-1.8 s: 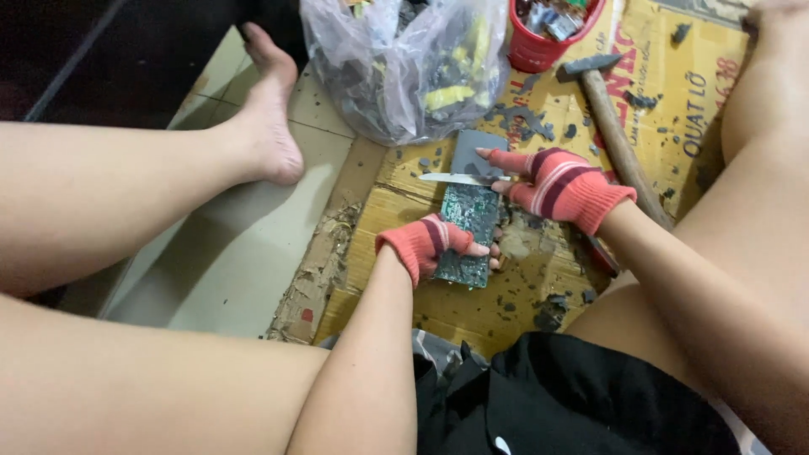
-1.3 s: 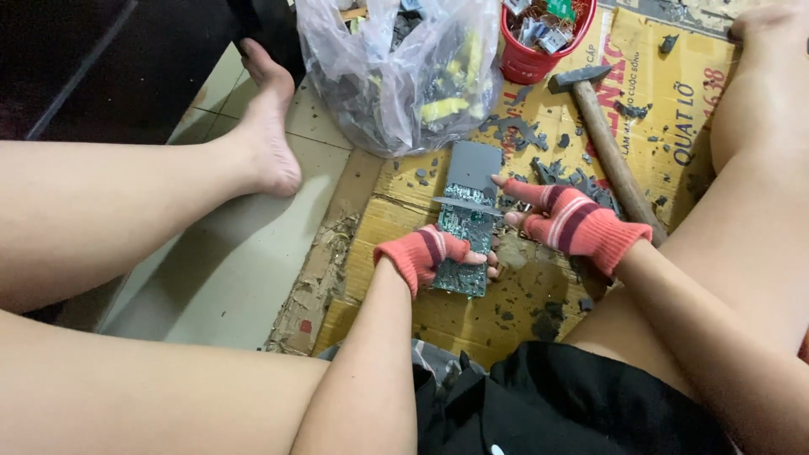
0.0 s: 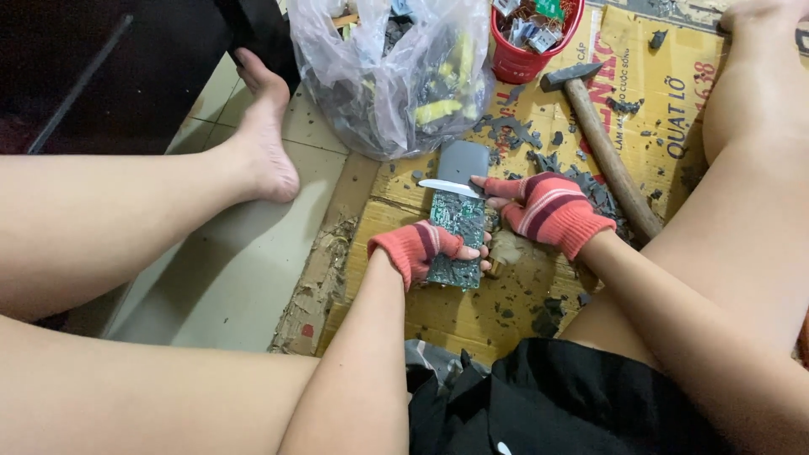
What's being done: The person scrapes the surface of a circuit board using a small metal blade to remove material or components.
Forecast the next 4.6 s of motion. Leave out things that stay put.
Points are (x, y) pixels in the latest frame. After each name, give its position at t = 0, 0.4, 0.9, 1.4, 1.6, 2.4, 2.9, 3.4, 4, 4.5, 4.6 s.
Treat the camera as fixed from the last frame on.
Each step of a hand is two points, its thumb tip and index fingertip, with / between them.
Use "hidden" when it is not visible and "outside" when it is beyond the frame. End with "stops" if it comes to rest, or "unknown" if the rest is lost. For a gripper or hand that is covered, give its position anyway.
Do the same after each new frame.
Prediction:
green circuit board with gray coating: (459, 215) (456, 216) (461, 218) (467, 219) (471, 215) (469, 207) (472, 207) (470, 203) (487, 209) (490, 200) (493, 200)
yellow-handled knife: (489, 196) (486, 197) (554, 102) (607, 161) (609, 166) (619, 179) stops
small screwdriver with tan handle: (506, 245) (506, 245) (506, 245) (506, 245) (506, 245) (553, 205) (564, 193) (526, 228) (563, 213) (538, 212) (540, 213)
left hand: (470, 256)/(485, 239) (484, 256)/(482, 244) (478, 259)/(484, 244) (510, 243)/(494, 242) (486, 238)/(496, 234) (497, 237)/(443, 225) (444, 193)/(439, 212) (432, 169)/(425, 205) (411, 168)/(394, 191) (582, 242)/(532, 246) (579, 240)/(529, 244)
right hand: (493, 209)/(482, 186) (500, 204)/(477, 182) (559, 125)/(548, 102) (608, 181)/(628, 175) (571, 200)/(575, 206) (523, 219)/(533, 225) (548, 206)/(545, 209) (487, 219)/(493, 229) (528, 230)/(546, 212) (528, 225)/(525, 201) (525, 225)/(524, 202)

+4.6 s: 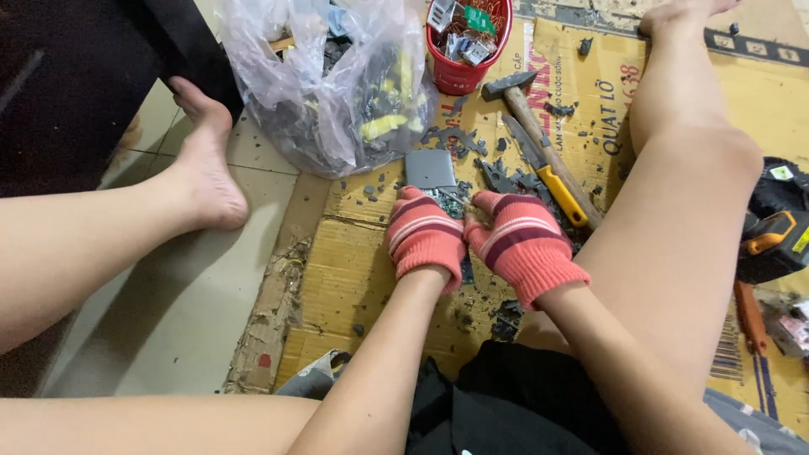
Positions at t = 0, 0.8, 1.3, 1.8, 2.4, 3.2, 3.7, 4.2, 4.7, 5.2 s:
green circuit board with gray coating: (444, 205) (455, 202) (452, 197) (456, 196) (455, 191) (450, 197) (460, 194) (454, 203) (455, 200) (450, 197)
small screwdriver with tan handle: (473, 210) (475, 201) (467, 194) (475, 186) (457, 168) hidden hidden (487, 199) (461, 151) (454, 160)
left hand: (526, 236)/(482, 244) (497, 226)/(451, 222) (472, 220)/(427, 207) (465, 208)/(426, 209) (467, 199)/(424, 199) (470, 197)/(424, 194) (466, 209)/(418, 208) (464, 215)/(417, 210) stops
right hand: (471, 225)/(468, 204) (466, 225)/(470, 209) (456, 214)/(462, 199) (475, 198)/(475, 189) (459, 200)/(470, 176) (466, 192)/(473, 185) (447, 148)/(462, 145) (471, 215)/(483, 187) (449, 194)/(467, 155) (452, 191)/(459, 159)

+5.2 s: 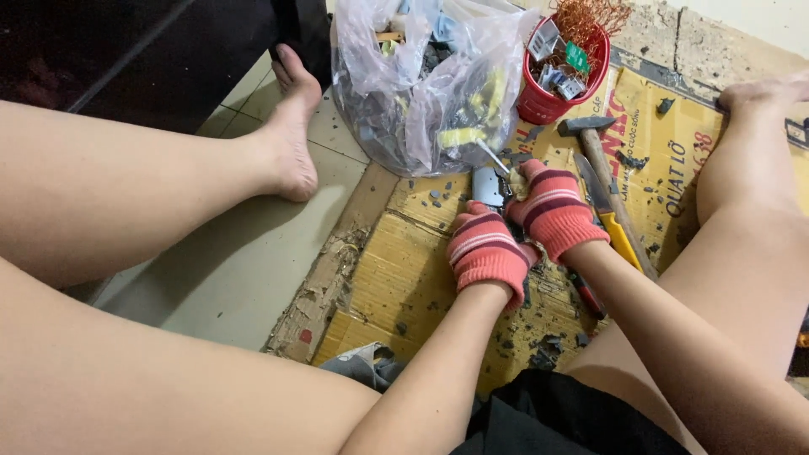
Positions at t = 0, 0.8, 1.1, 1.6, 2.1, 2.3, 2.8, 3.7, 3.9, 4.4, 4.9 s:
small screwdriver with tan handle: (513, 178) (538, 132) (523, 148) (497, 149) (488, 152) (495, 154) (489, 173) (505, 166) (517, 165) (519, 173) (496, 187)
left hand: (509, 235)/(460, 220) (513, 233)/(461, 216) (514, 233)/(461, 215) (516, 233)/(461, 212) (518, 234)/(461, 210) (518, 235)/(461, 210) (522, 238)/(464, 209) (528, 239)/(467, 206) (529, 241)/(467, 206) stops
right hand: (505, 207)/(518, 178) (509, 155)/(526, 133) (504, 184)/(519, 168) (488, 190)/(502, 169) (491, 189)/(499, 170) (497, 194)/(502, 174) (501, 203)/(492, 171) (496, 192)/(497, 163) (498, 194)/(510, 167) (509, 198)/(511, 165) (508, 208)/(501, 179)

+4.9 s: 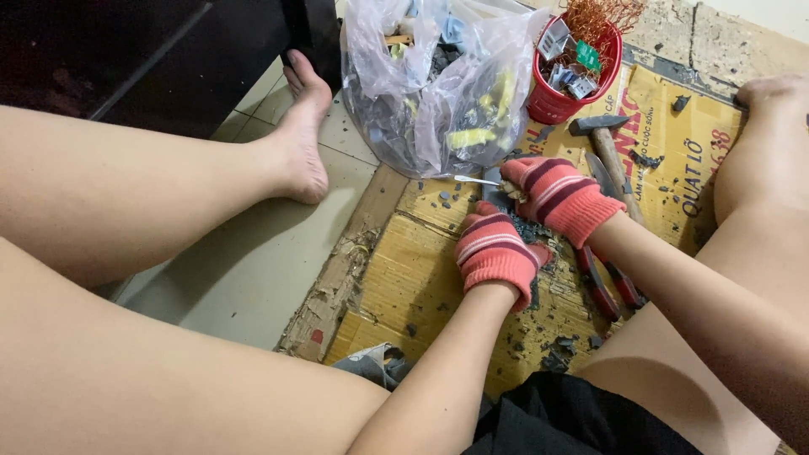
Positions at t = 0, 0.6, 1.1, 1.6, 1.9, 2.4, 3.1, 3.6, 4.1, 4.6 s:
small screwdriver with tan handle: (506, 187) (511, 189) (513, 191) (509, 188) (509, 165) (513, 153) (533, 132) (563, 236) (559, 220) (548, 220)
right hand: (518, 208)/(511, 179) (517, 208)/(508, 181) (521, 204)/(509, 182) (519, 205)/(513, 179) (517, 187)/(512, 156) (509, 174)/(516, 146) (527, 144)/(533, 143) (568, 247)/(566, 225) (557, 237)/(547, 221) (549, 237)/(543, 230)

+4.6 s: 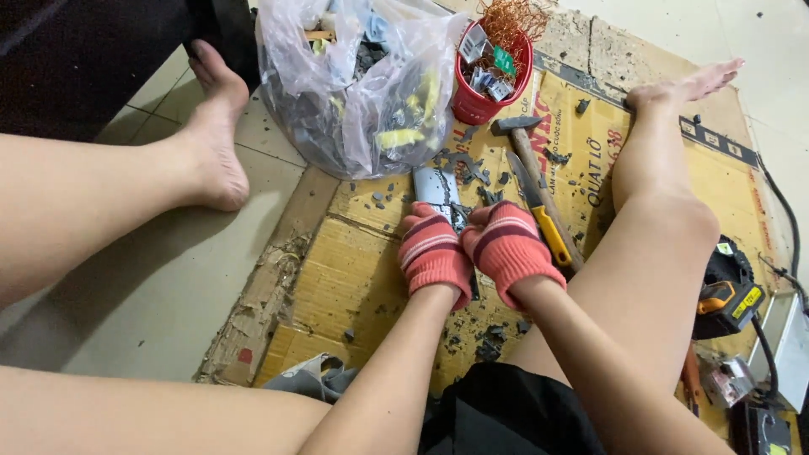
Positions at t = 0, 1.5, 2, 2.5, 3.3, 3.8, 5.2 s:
small screwdriver with tan handle: (470, 216) (465, 211) (469, 223) (474, 237) (471, 217) (473, 220) (458, 227)
left hand: (460, 239)/(414, 215) (455, 239)/(410, 210) (463, 244)/(426, 222) (450, 242)/(414, 224) (466, 243)/(407, 211) (470, 246)/(409, 209) (412, 208)/(429, 240)
right hand: (472, 232)/(467, 226) (465, 221)/(459, 216) (447, 197)/(446, 191) (476, 250)/(473, 221) (475, 236)/(454, 199) (480, 223)/(468, 207) (450, 242)/(447, 229)

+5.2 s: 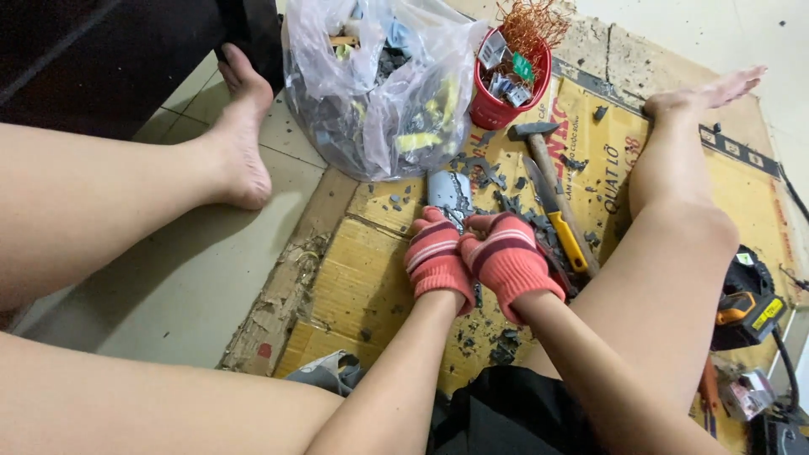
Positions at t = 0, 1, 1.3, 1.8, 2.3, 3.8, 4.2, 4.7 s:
green circuit board with gray coating: (454, 216) (447, 217) (455, 215) (451, 214) (469, 229) stops
small screwdriver with tan handle: (471, 227) (444, 196) (440, 188) hidden hidden (477, 237) (474, 230) (480, 221)
left hand: (426, 208)/(443, 240) (470, 251)/(423, 220) (476, 253)/(425, 220) (487, 254)/(434, 212) (496, 258)/(436, 215) (475, 248)/(434, 222) (473, 242)/(432, 222) (486, 241)/(432, 218)
right hand: (464, 241)/(460, 229) (453, 213)/(451, 199) (448, 201)/(450, 188) (448, 193)/(455, 178) (438, 183)/(447, 171) (471, 252)/(471, 241) (473, 245)/(466, 233) (482, 233)/(474, 222)

